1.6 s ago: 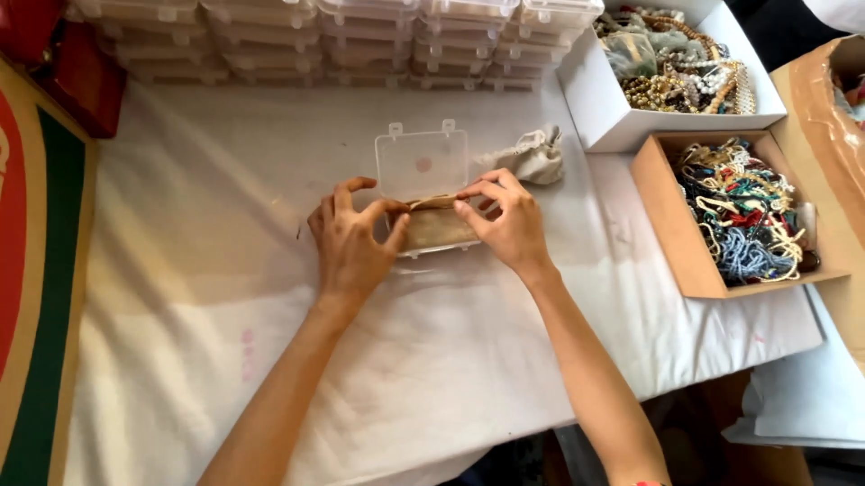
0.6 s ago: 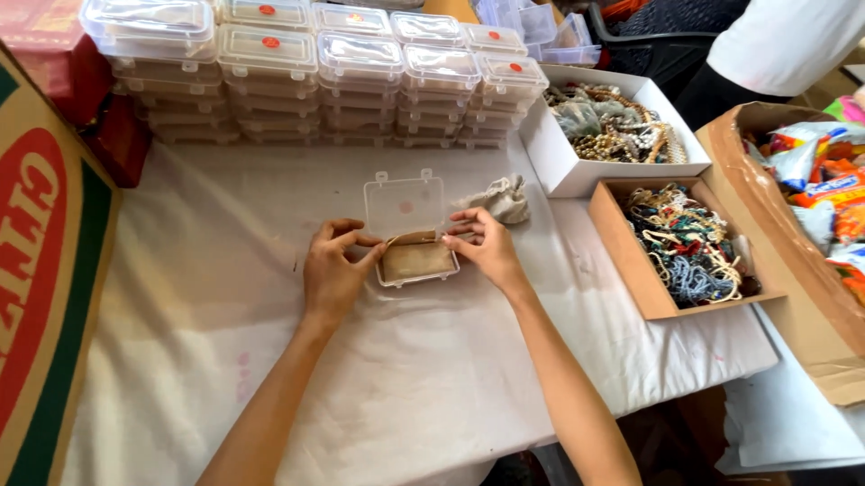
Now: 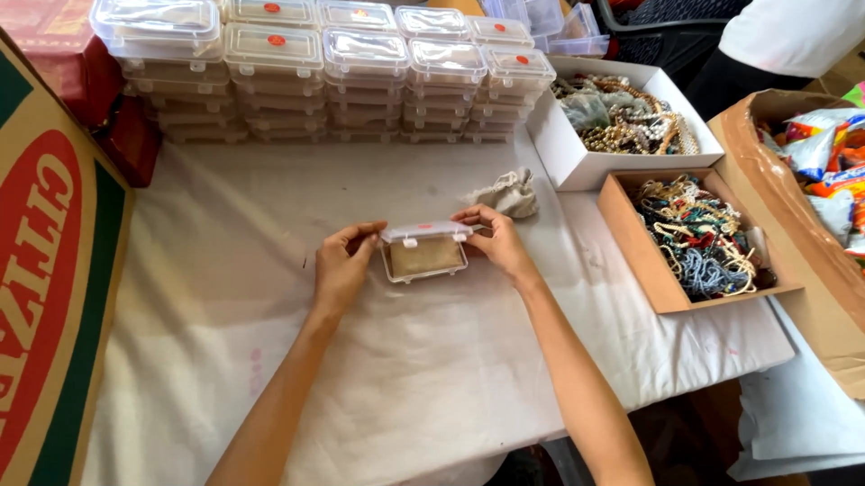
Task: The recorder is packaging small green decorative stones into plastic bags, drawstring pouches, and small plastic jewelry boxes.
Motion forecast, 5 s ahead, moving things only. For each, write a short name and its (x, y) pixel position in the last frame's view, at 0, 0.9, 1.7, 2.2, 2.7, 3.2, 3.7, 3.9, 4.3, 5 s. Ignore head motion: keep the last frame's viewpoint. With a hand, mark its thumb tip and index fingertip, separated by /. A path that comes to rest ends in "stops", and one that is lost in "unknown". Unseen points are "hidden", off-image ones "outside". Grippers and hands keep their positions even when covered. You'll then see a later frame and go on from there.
clear plastic box with red sticker: (424, 251) (421, 252) (420, 251) (423, 254) (423, 253) (420, 250) (406, 248) (408, 246) (421, 250) (415, 246)
crumpled grey-white cloth: (506, 196) (506, 196) (506, 196) (506, 196) (505, 205) (435, 248) (412, 245) (422, 244) (402, 255) (407, 235)
left hand: (377, 235)/(380, 222) (387, 249)/(388, 227) (407, 285)/(405, 250) (411, 288)/(406, 253) (410, 290)/(385, 219) (408, 285)/(391, 219) (401, 274)/(375, 205) (400, 279)/(375, 202) (393, 274)/(381, 205) (412, 277)/(382, 211)
right hand: (458, 231)/(454, 218) (451, 240)/(448, 218) (448, 244)/(434, 231) (478, 203)/(490, 175) (494, 212)/(491, 196) (429, 256)/(417, 247) (408, 261)/(398, 243) (422, 259)/(395, 231) (411, 270)/(393, 262) (424, 254)/(406, 242)

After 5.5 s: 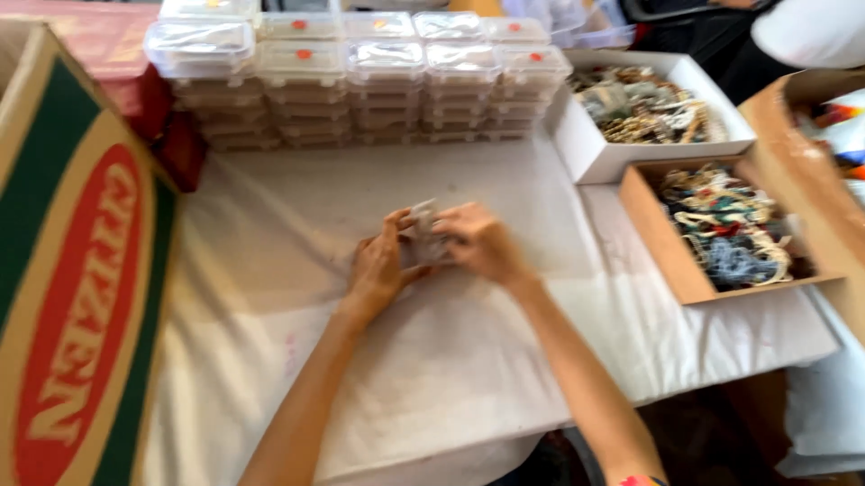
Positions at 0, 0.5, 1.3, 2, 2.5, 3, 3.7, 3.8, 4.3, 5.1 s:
crumpled grey-white cloth: (430, 232) (434, 239) (411, 241) (412, 248) (415, 240) (441, 250) (420, 250) (427, 242) (427, 248) (474, 224)
right hand: (452, 241)/(437, 229) (456, 250)/(446, 245) (433, 258)/(420, 250) (435, 264)/(415, 247) (437, 260)/(422, 248) (448, 266)/(435, 253) (434, 267)/(417, 254) (444, 254)/(430, 244) (439, 259)/(426, 249) (481, 233)/(470, 227)

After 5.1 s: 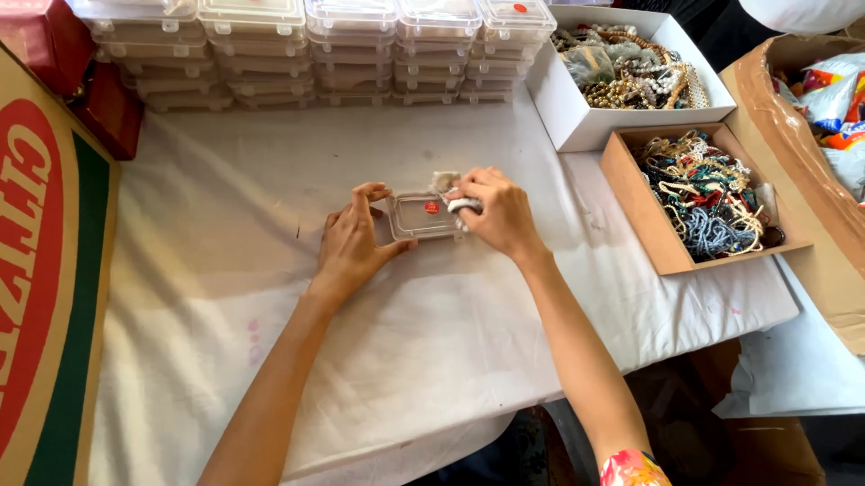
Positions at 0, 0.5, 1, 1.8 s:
crumpled grey-white cloth: (456, 196) (448, 198) (430, 198) (421, 225)
right hand: (460, 205)/(449, 198) (455, 208)/(440, 192) (444, 215)/(427, 197) (432, 236)/(425, 223)

